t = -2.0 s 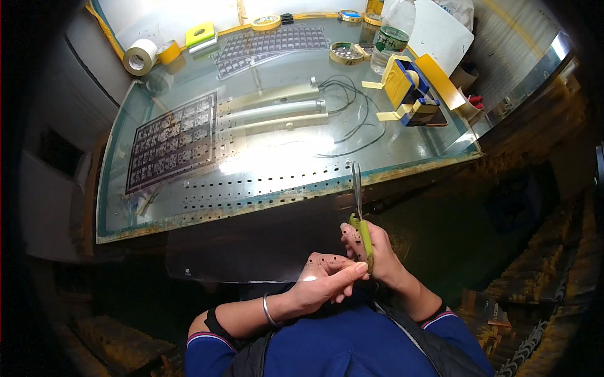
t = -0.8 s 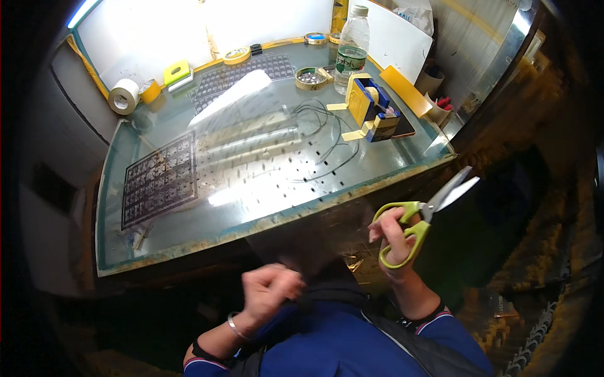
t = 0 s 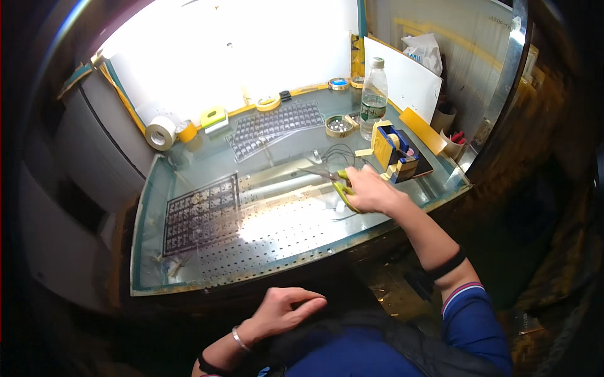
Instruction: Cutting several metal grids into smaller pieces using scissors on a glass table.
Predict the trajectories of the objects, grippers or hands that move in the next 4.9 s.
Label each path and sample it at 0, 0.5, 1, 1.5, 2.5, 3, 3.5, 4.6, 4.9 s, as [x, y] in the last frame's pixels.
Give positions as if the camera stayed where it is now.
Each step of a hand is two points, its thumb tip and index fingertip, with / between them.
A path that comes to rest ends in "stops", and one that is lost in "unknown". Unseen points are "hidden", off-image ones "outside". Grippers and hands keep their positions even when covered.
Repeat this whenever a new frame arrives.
green-handled scissors: [336, 181] [416, 266] [366, 280] [361, 280] [359, 287] [358, 286] [360, 283] [372, 271] [376, 268]
clear film sheet with black dots: [264, 236] [277, 244] [289, 250] [288, 255] [276, 252] [276, 259] [279, 261] [287, 268] [287, 269]
left hand: [320, 305]/[319, 299] [331, 254]/[346, 260] [346, 255]/[352, 260] [351, 261]/[356, 262] [336, 270]/[340, 273] [343, 277]/[347, 281] [348, 289]/[352, 295] [362, 305]/[364, 313] [359, 314]/[358, 321]
right hand: [345, 194]/[353, 180] [397, 279]/[396, 280] [357, 289]/[348, 295] [346, 286]/[341, 281] [348, 300]/[359, 310] [349, 294]/[357, 300] [352, 293]/[358, 301] [359, 280]/[364, 293] [366, 275]/[370, 289]

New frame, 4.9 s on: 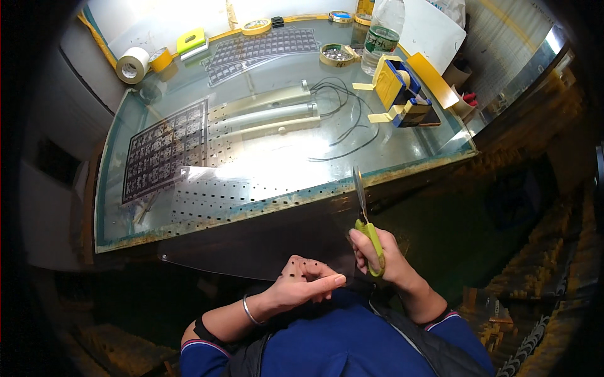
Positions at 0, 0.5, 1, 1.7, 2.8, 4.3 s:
green-handled scissors: [367, 224] [390, 228] [378, 229] [380, 232] [347, 250] [338, 241]
clear film sheet with black dots: [259, 217] [242, 207] [231, 196] [229, 192] [238, 197] [238, 200]
left hand: [342, 279]/[340, 286] [310, 285]/[302, 287] [303, 284]/[293, 287] [291, 287]/[283, 289] [308, 246]/[311, 252] [325, 225]/[333, 233]
right hand: [354, 231]/[356, 248] [382, 242]/[400, 258] [369, 245]/[383, 257] [370, 247]/[384, 261] [341, 266]/[361, 272] [330, 255]/[339, 268]

